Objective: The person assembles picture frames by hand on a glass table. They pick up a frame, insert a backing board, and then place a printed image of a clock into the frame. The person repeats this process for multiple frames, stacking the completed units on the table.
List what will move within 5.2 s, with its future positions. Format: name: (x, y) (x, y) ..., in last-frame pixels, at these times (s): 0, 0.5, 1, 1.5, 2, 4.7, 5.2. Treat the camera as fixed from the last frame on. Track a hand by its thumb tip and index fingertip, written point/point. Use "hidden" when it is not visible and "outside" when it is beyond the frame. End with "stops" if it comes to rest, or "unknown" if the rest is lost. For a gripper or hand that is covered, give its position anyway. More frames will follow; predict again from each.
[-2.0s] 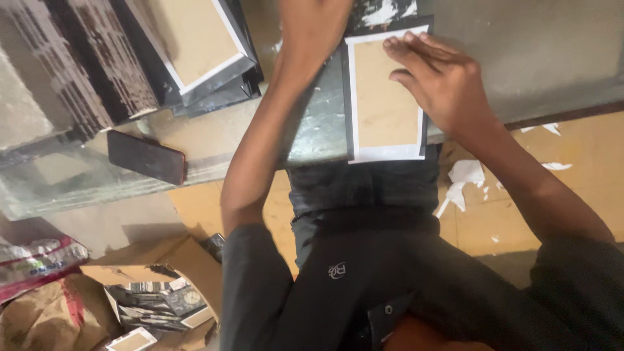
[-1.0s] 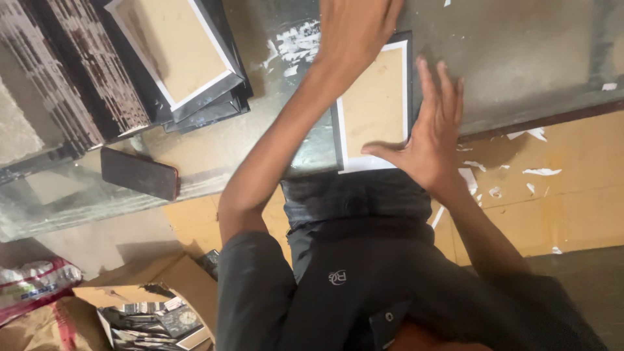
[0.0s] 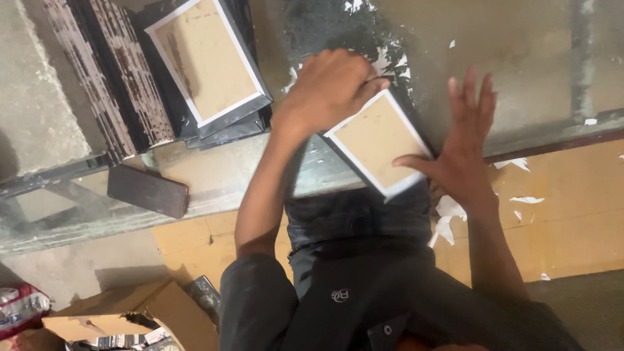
clock-print covered board: (376, 139) (427, 84) (404, 107) (383, 118) (388, 141) (140, 163) (129, 139)
left hand: (390, 78)/(366, 86) (367, 158)/(371, 140) (351, 84)/(379, 76) (350, 80)/(373, 84) (351, 119)/(362, 92) (217, 111)/(185, 83) unknown
right hand: (394, 162)/(460, 83) (435, 100)/(451, 59) (490, 69)/(464, 83) (456, 75)/(455, 83) (445, 70)/(443, 74) (401, 119)/(472, 86) (404, 111)/(467, 82)

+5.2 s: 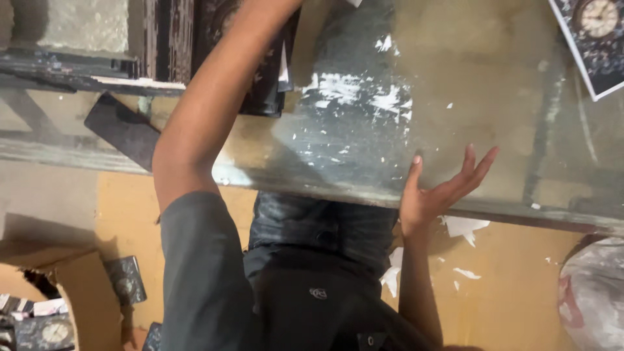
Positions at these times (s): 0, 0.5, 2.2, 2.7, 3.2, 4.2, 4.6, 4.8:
clock-print covered board: hidden outside outside outside outside (421, 148) (420, 155) (406, 148)
right hand: (417, 157)/(475, 149) (419, 161)/(457, 143) (421, 157)/(447, 141) (421, 157)/(446, 143) (443, 164)/(524, 137) (444, 152)/(442, 142) (403, 172)/(438, 137) (419, 174)/(468, 146)

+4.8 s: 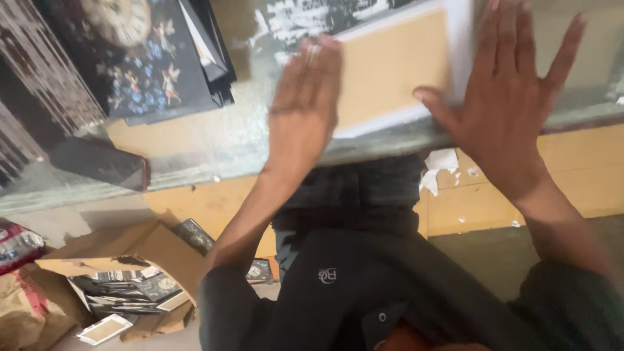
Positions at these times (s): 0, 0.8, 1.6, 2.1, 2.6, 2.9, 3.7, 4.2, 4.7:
clock-print covered board: (390, 70) (373, 65) (392, 83) (409, 71) (391, 73) (391, 79) (414, 81) (402, 85) (394, 88)
left hand: (308, 94)/(321, 47) (345, 34)/(318, 4) (347, 65)/(393, 24) (360, 70)/(382, 35) (299, 73)/(309, 38) (365, 38)/(346, 23) (356, 7)/(386, 5) (377, 12)/(390, 14) (361, 40)/outside
right hand: (421, 99)/(499, 21) (346, 111)/(447, 11) (444, 71)/(451, 46) (433, 69)/(433, 45) (412, 93)/(488, 18) (371, 118)/(448, 16) (480, 0)/(467, 9) (459, 23)/(462, 19) (441, 39)/(442, 21)

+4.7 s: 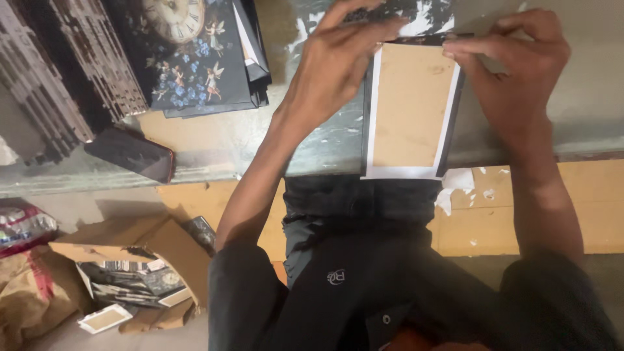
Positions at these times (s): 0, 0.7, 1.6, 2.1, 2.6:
clock-print covered board: (411, 105) (407, 99) (381, 98) (481, 51) (435, 91)
left hand: (380, 58)/(397, 22) (377, 24)/(378, 18) unknown
right hand: (456, 61)/(458, 44) (412, 96)/(415, 46) (387, 125)/(487, 56) (496, 112)/(581, 54) (565, 62)/(528, 56)

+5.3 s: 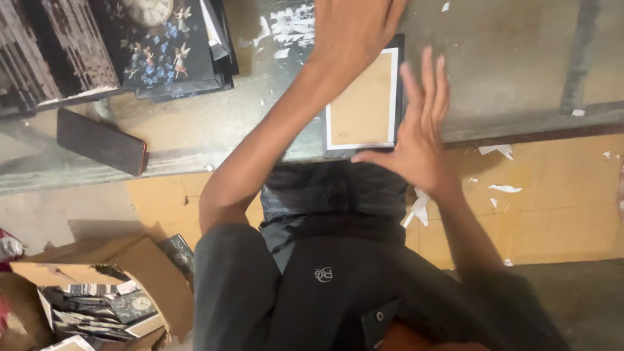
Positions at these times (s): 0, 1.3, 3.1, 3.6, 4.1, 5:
clock-print covered board: (365, 96) (153, 24) stops
clock-print covered board: hidden outside hidden hidden (248, 3) (370, 80)
left hand: (395, 11)/(386, 1) (270, 267)/(212, 67) unknown
right hand: (357, 150)/(420, 67) (422, 117)/(466, 79) (327, 94)/(356, 43) (332, 91)/(359, 43) (415, 59)/outside (412, 61)/(414, 47)

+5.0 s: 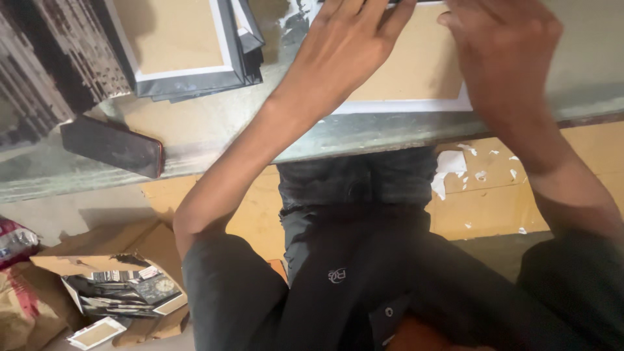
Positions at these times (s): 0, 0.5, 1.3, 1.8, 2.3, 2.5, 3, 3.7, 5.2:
clock-print covered board: (405, 54) (406, 52) (447, 54) (435, 73) (422, 54) (430, 47) (425, 65) (431, 40) (413, 52)
left hand: (371, 35)/outside (353, 56)/(377, 16) (382, 89)/(388, 58) (376, 58)/(427, 20) (366, 64)/(401, 27) (327, 56)/(355, 23) (387, 47)/(360, 55) outside unknown
right hand: (448, 22)/(451, 5) (388, 82)/(425, 7) (458, 83)/(467, 50) (469, 54)/(481, 29) (412, 79)/(440, 16) (461, 74)/(517, 5) (421, 93)/outside outside (405, 61)/(412, 9)

